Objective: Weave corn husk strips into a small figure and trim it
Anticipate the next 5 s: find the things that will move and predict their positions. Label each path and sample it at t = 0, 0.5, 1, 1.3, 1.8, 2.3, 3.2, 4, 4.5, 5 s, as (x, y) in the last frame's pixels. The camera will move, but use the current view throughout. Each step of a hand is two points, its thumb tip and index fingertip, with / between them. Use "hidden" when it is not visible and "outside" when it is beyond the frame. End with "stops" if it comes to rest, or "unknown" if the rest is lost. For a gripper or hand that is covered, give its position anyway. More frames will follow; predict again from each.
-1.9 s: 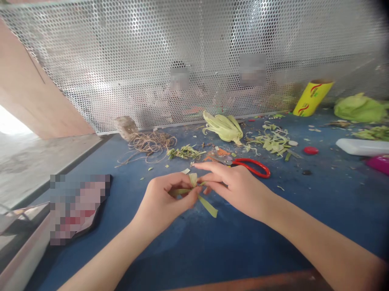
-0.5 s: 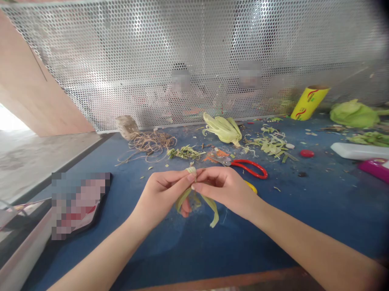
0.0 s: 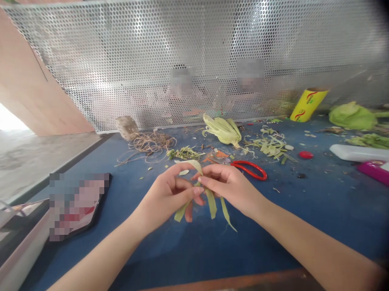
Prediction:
braided pale green corn husk strips: (201, 183) (204, 178) (204, 180) (199, 181) (193, 178) (192, 175) (193, 188) (202, 180) (201, 186) (204, 186)
left hand: (205, 189)/(199, 171) (200, 182)/(189, 175) (202, 185)/(192, 180) (195, 174)/(206, 176) (196, 176)/(201, 176) (194, 179)/(198, 182) (198, 180)/(199, 178) (205, 187)/(201, 184) (201, 187)/(198, 191) (189, 208)/(210, 186)
right hand: (198, 179)/(196, 182) (205, 167)/(205, 180) (201, 173)/(202, 178) (202, 181)/(198, 166) (207, 183)/(197, 158) (211, 177)/(197, 168) (204, 201)/(196, 205) (203, 175)/(206, 175) (210, 188)/(203, 157) (218, 182)/(206, 186)

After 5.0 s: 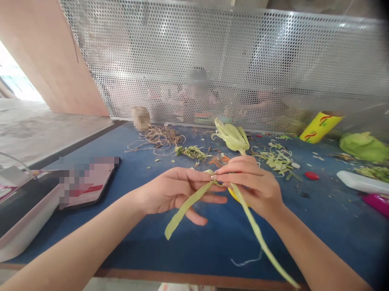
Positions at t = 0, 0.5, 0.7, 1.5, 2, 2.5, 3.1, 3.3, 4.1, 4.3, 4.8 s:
braided pale green corn husk strips: (215, 182) (211, 184) (213, 186) (209, 193) (209, 188) (213, 190) (213, 198) (208, 195) (214, 202) stops
left hand: (198, 199)/(220, 183) (209, 168)/(215, 190) (216, 182)/(214, 197) (217, 212)/(213, 213) (219, 199)/(214, 209) (217, 196)/(214, 204) (216, 206)/(212, 212) (218, 206)/(209, 218) (226, 208)/(218, 223) (223, 207)/(219, 222) (220, 202)/(220, 213)
right hand: (227, 181)/(216, 182) (221, 184)/(213, 184) (218, 187)/(211, 183) (210, 191)/(217, 192) (213, 188)/(213, 194) (220, 184)/(213, 183) (215, 197)/(212, 200) (207, 197)/(210, 198) (204, 187)/(204, 192) (199, 189)/(199, 188) (220, 200)/(199, 182)

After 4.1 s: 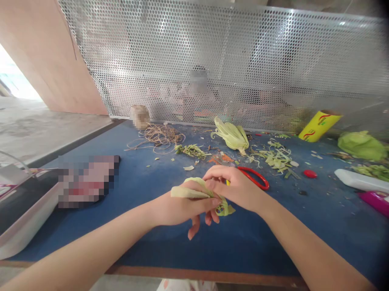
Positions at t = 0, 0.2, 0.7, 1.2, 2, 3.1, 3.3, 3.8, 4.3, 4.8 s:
braided pale green corn husk strips: (214, 199) (215, 200) (213, 198) (213, 197) (213, 199) (211, 194) (208, 193) (211, 183) (209, 184) (208, 181)
left hand: (225, 204)/(218, 220) (223, 204)/(219, 219) (219, 199)/(220, 209) (218, 194)/(215, 209) (213, 200)/(214, 207) (212, 208)/(214, 206) (209, 203)/(212, 201) (212, 198)/(214, 200) (210, 201)/(208, 200) (210, 196)/(209, 194)
right hand: (204, 184)/(203, 190) (199, 187)/(198, 186) (219, 197)/(198, 179) (218, 199)/(218, 202) (217, 203)/(216, 204) (217, 196)/(222, 205) (215, 195)/(218, 204) (211, 199)/(218, 152) (216, 193)/(213, 190) (216, 185)/(224, 186)

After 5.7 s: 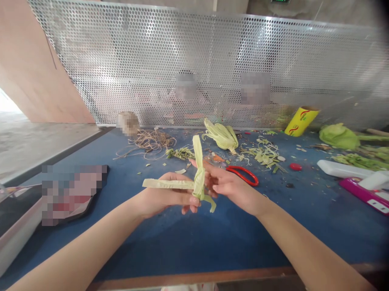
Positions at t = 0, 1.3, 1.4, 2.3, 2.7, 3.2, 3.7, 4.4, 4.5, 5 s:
braided pale green corn husk strips: (199, 184) (209, 174) (211, 172) (204, 180) (205, 174) (197, 179) (199, 181) (197, 183) (197, 184) (202, 177)
left hand: (201, 204)/(200, 202) (204, 202)/(199, 178) (204, 205)/(199, 178) (199, 184)/(200, 179) (200, 180)/(201, 175) (205, 182)/(204, 180) (204, 185)/(203, 189) (205, 194)/(188, 157) (204, 197)/(182, 157) (205, 194)/(181, 158)
right hand: (208, 189)/(193, 168) (199, 189)/(204, 180) (205, 177)/(208, 172) (199, 186)/(202, 182) (203, 175)/(204, 178) (201, 173)/(193, 175) (198, 177)/(196, 177) (195, 189)/(192, 180) (195, 193)/(194, 187) (203, 182)/(205, 184)

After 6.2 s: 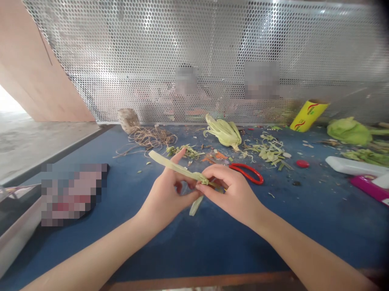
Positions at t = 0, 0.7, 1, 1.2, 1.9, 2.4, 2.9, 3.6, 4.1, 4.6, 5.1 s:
braided pale green corn husk strips: (202, 179) (197, 176) (190, 174) (188, 175) (192, 180) (201, 191) (203, 184) (205, 179) stops
left hand: (200, 189)/(187, 151) (206, 189)/(208, 184) (199, 179)/(198, 175) (200, 180)/(200, 173) (201, 188)/(196, 177) (210, 205)/(193, 170) (206, 195)/(192, 182) (206, 193)/(196, 174) (209, 191)/(202, 178) (204, 189)/(204, 186) (209, 194)/(204, 168)
right hand: (200, 186)/(201, 189) (205, 188)/(197, 175) (207, 184)/(194, 171) (206, 183)/(205, 179) (214, 176)/(211, 172) (201, 195)/(198, 194) (205, 192)/(210, 191) (206, 181)/(210, 183) (201, 176)/(203, 175) (203, 178)/(206, 180) (213, 168)/(213, 168)

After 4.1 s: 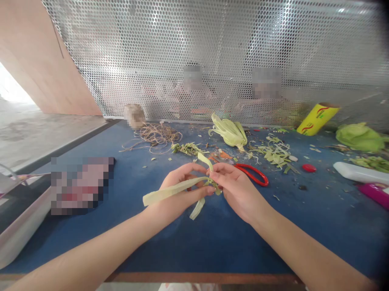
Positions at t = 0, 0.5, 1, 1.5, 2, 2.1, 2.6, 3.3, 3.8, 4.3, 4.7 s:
left hand: (216, 188)/(208, 175) (210, 186)/(211, 184) (217, 192)/(211, 166) (216, 195)/(200, 160) (207, 179)/(206, 179) (204, 175)/(203, 187) (206, 178)/(204, 192) (224, 209)/(215, 181) (218, 191)/(211, 192) (211, 180)/(214, 176) (208, 178)/(210, 176)
right hand: (209, 174)/(210, 173) (211, 176)/(213, 178) (221, 166)/(221, 166) (209, 186)/(213, 184) (214, 181)/(215, 177) (211, 184)/(212, 181) (215, 174)/(220, 179) (216, 172)/(215, 169) (219, 169)/(221, 171) (216, 170)/(217, 171) (213, 169)/(215, 173)

